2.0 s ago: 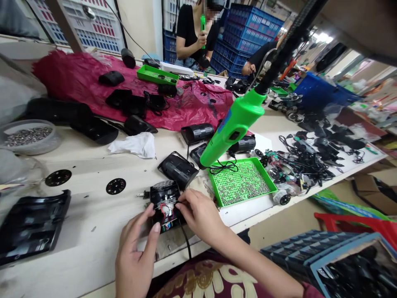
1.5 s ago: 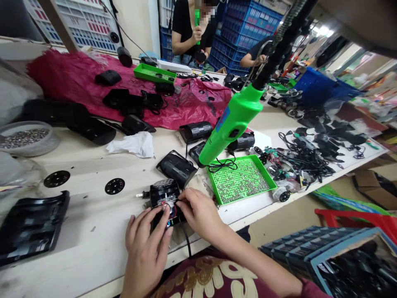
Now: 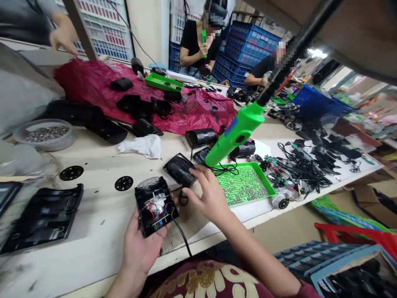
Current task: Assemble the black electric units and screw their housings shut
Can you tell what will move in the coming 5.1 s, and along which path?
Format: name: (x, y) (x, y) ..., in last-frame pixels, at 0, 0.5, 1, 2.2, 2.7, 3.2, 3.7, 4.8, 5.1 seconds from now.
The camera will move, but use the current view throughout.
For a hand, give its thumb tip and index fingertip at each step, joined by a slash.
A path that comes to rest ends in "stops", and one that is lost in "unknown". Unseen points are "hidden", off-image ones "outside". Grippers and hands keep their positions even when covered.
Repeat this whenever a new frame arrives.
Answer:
black electric unit with bracket and cord: (156, 206) (160, 203) (160, 205) (162, 206) (164, 202) (152, 204) (169, 215) (189, 220) (189, 222)
black curved housing cover: (181, 170) (183, 171) (178, 199) (174, 199) (173, 197) (157, 202) (173, 213) (195, 220) (197, 222)
left hand: (139, 204)/(156, 192) (140, 205)/(152, 193) (148, 204)/(159, 191) (144, 205)/(168, 192) (179, 207)/(159, 191) (154, 205)/(162, 200) (183, 225)/(158, 196) (199, 235)/(182, 201) (198, 233)/(186, 203)
right hand: (185, 189)/(187, 172) (190, 188)/(193, 166) (181, 226)/(191, 191) (178, 222)/(184, 192) (178, 224)/(185, 196) (181, 223)/(185, 203) (201, 201)/(195, 182) (176, 188)/(188, 196) (174, 169)/(173, 192)

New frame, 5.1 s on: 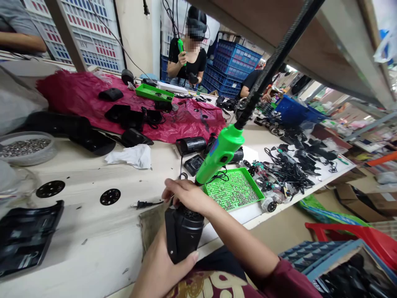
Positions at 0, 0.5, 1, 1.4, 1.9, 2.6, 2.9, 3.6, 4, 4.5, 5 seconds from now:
black electric unit with bracket and cord: (180, 233) (179, 229) (174, 228) (177, 230) (154, 232) (154, 228) (155, 226) (155, 220) stops
black curved housing cover: (189, 233) (187, 229) (182, 225) (184, 228) (159, 230) (157, 228) (159, 226) (159, 221) (161, 219) stops
green electric screwdriver: (220, 154) (220, 154) (220, 154) (220, 154) (220, 154) (222, 154) (231, 153) (213, 151) stops
left hand: (190, 244)/(177, 213) (191, 240)/(171, 207) (189, 230)/(172, 210) (189, 237)/(169, 209) (159, 230)/(155, 215) (151, 231)/(146, 211) (156, 230)/(148, 211) (161, 223)/(149, 205) (163, 223)/(155, 205) (161, 218)/(156, 203) (158, 217)/(155, 202)
right hand: (164, 179)/(163, 202) (172, 194)/(167, 207) (175, 189)/(167, 187) (168, 197)/(167, 210) (194, 211)/(184, 198) (239, 159)/(205, 157) (251, 157)/(208, 152) (192, 208)/(187, 209) (184, 197)/(183, 200) (184, 202)/(169, 198) (188, 209)/(184, 212)

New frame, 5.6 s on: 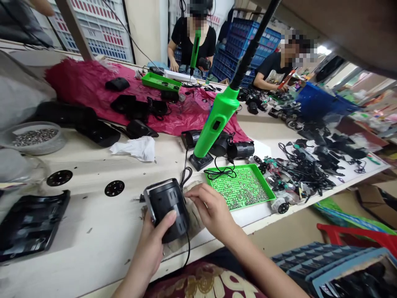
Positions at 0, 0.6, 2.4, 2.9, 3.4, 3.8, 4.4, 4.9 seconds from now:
black electric unit with bracket and cord: (165, 210) (171, 205) (164, 217) (162, 215) (160, 211) (163, 215) (166, 213) (166, 213)
black curved housing cover: (169, 210) (181, 212) (168, 212) (165, 212) (163, 210) (166, 214) (170, 213) (171, 213)
green electric screwdriver: (216, 123) (216, 123) (216, 123) (216, 123) (215, 149) (253, 174) (279, 182) (221, 166)
left hand: (172, 208)/(165, 198) (185, 203)/(172, 193) (169, 215)/(166, 201) (163, 214)/(162, 201) (159, 209)/(158, 202) (169, 208)/(161, 198) (174, 210)/(164, 197) (173, 208)/(168, 198)
right hand: (192, 196)/(184, 198) (179, 196)/(178, 199) unknown

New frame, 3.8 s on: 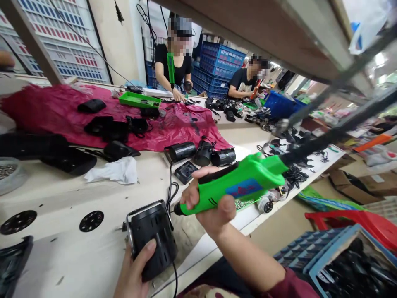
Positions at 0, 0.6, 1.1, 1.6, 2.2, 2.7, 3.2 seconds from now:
black curved housing cover: (154, 238) (157, 236) (159, 236) (153, 231) (156, 231) (154, 230) (148, 245)
green electric screwdriver: (230, 184) (243, 192) (190, 184) (245, 218) (242, 218) (216, 251) (282, 276)
left hand: (155, 232)/(148, 222) (161, 232)/(151, 220) (159, 231)/(155, 220) (152, 227)/(150, 218) (158, 227)/(152, 217) (157, 232)/(154, 218) (144, 246)/(152, 228)
right hand: (223, 197)/(196, 177) (245, 207)/(204, 184) (183, 198)/(156, 190) (256, 241)/(205, 212) (257, 241)/(209, 214) outside/(157, 259) unknown

